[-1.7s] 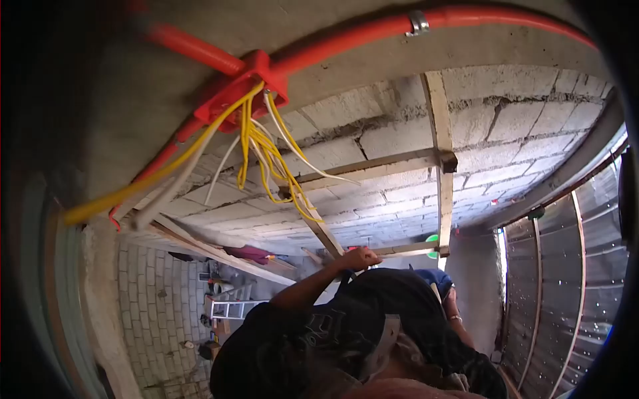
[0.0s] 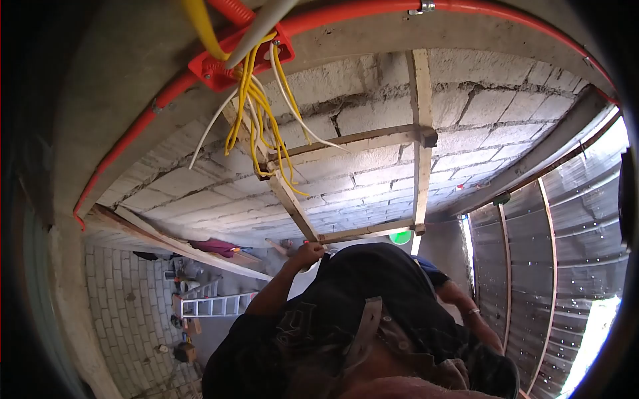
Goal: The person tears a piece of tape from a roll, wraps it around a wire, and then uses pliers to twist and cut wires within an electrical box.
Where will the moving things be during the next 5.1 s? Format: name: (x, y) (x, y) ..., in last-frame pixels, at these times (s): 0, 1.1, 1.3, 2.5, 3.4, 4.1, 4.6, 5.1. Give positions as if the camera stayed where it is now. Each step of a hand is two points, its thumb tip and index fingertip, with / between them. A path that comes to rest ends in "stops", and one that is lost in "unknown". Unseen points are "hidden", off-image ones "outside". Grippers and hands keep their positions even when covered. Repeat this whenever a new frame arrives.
roll of black electrical tape: hidden (379, 226) (374, 226) hidden (363, 223) (358, 233) (351, 242) (351, 244)
left hand: (326, 252)/(323, 251) (372, 233)/(372, 210) (357, 231)/(350, 200) (408, 217)/(400, 175) (364, 229)/(355, 201) (346, 230)/(347, 221) (342, 243)/(343, 238) (328, 225)/(326, 226)

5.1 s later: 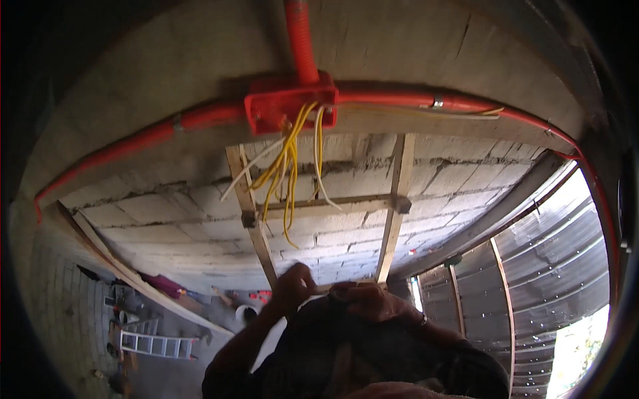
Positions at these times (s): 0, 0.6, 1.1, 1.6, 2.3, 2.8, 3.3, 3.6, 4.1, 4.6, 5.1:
roll of black electrical tape: (337, 293) (346, 287) (343, 290) (344, 293) (343, 292) (342, 291) (341, 292) (340, 292) (338, 289) (325, 285) (338, 292)
left hand: (310, 278)/(307, 278) (332, 285)/(334, 280) (327, 286)/(331, 283) (327, 289)/(332, 285) (327, 287)/(332, 284) (329, 287)/(333, 284) (324, 289)/(325, 288) (322, 288)/(322, 287) (324, 284)/(327, 281) (317, 273)/(313, 274) (306, 259)/(304, 262)
right hand: (350, 307)/(336, 292) (354, 301)/(350, 290) (353, 304)/(349, 295) (354, 306)/(350, 297) (353, 307)/(350, 298) (352, 304)/(349, 296) (350, 306)/(346, 298) (350, 307)/(346, 298) (350, 303)/(343, 294) (331, 293)/(334, 289) (344, 306)/(346, 296)

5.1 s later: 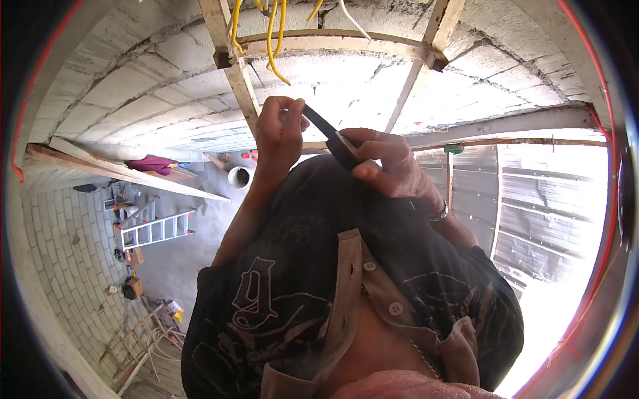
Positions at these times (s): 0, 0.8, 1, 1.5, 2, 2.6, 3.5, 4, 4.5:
roll of black electrical tape: (344, 153) (394, 139) (389, 140) (403, 147) (401, 157) (402, 187) (437, 125) hidden hidden
left hand: (301, 102)/(297, 107) (293, 130)/(308, 121) (364, 134)/(372, 120) (384, 144)/(378, 145) (382, 157)/(383, 155) (375, 199)/(375, 193) (258, 139)/(258, 143) (271, 137)/(269, 138) (283, 140)/(281, 143)
right hand: (352, 175)/(354, 160) (406, 136)/(408, 141) (401, 141)/(405, 138) (394, 160)/(400, 150) (409, 178)/(421, 165) (406, 226)/(404, 191) (432, 136)/(434, 125) (382, 197)/(381, 192) (377, 194)/(378, 193)

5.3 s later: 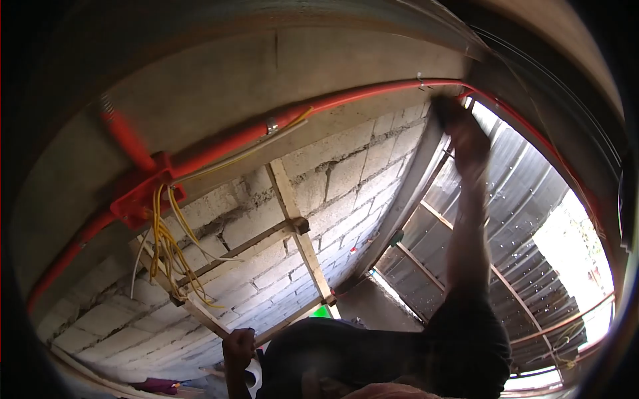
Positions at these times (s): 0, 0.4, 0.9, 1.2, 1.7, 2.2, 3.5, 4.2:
left hand: (251, 332)/(252, 336) (253, 333)/(254, 335) (253, 333)/(254, 335) (252, 332)/(252, 334) (254, 326)/(257, 327) (254, 327)/(256, 327) (258, 331)/(259, 331) (248, 320)/(252, 318)
right hand: (432, 126)/(438, 104) outside outside (515, 62)/(472, 22) (492, 314)/(412, 297) (495, 317)/(414, 315) (502, 326)/(450, 327) (488, 330)/(435, 306)

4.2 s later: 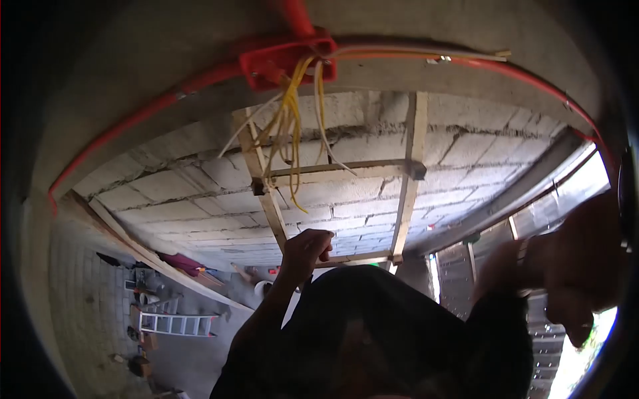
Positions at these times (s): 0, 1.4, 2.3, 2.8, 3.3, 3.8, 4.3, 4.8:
strip of black tape: hidden (374, 153) (357, 167) (341, 114) (323, 107) (323, 106) (325, 96) (327, 96)
pair of yellow and white wires: (321, 112) (321, 112) (321, 112) (321, 112) (324, 120) (328, 124) (321, 114) (323, 118)
left hand: (325, 237)/(329, 237) (361, 189)/(353, 150) (347, 151)/(343, 143) (302, 78)/(289, 64) (302, 63)/(292, 67) (309, 52)/(309, 77) (294, 41)/(302, 73) (313, 48)/(322, 69)
right hand: (561, 356)/(567, 294) (397, 121)/(390, 129) (354, 159)/(351, 162) (335, 94)/(333, 108) (317, 85)/(317, 97) (316, 69)/(318, 96) (318, 66)/(329, 97) (319, 64)/(332, 98)

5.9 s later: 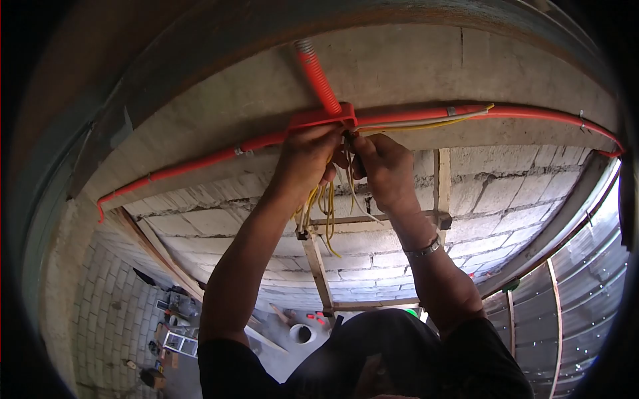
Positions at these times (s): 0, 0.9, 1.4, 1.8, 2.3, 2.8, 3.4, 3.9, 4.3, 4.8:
strip of black tape: (353, 155) (340, 133) (332, 132) (345, 129) (346, 130) (346, 128) (347, 128) (347, 128) (346, 129) hidden
bunch of yellow and white wires: (319, 192) (327, 194) (330, 210) (332, 207) (329, 203) (340, 208) (338, 206) (337, 203) (336, 204) (341, 216)
pair of yellow and white wires: (350, 175) (349, 175) (349, 174) (349, 172) (353, 157) (357, 155) (360, 151) (360, 149) (359, 149) (357, 153)
left hand: (342, 130)/(351, 124) (340, 135)/(352, 139) (340, 148)/(343, 157) (338, 139)/(334, 126) (346, 142)/(340, 138) (343, 136)/(335, 126) (341, 141)/(334, 132) (344, 147)/(334, 140) (344, 142)/(338, 128) (343, 129)/(337, 126)
right hand: (354, 141)/(352, 154) (350, 150)/(347, 133) (349, 154)/(347, 136) (365, 166)/(354, 141) (348, 177)/(344, 153) (365, 182)/(350, 155) (365, 177)/(354, 161) (365, 176)/(355, 161) (362, 177)/(353, 161) (355, 179)/(350, 164)

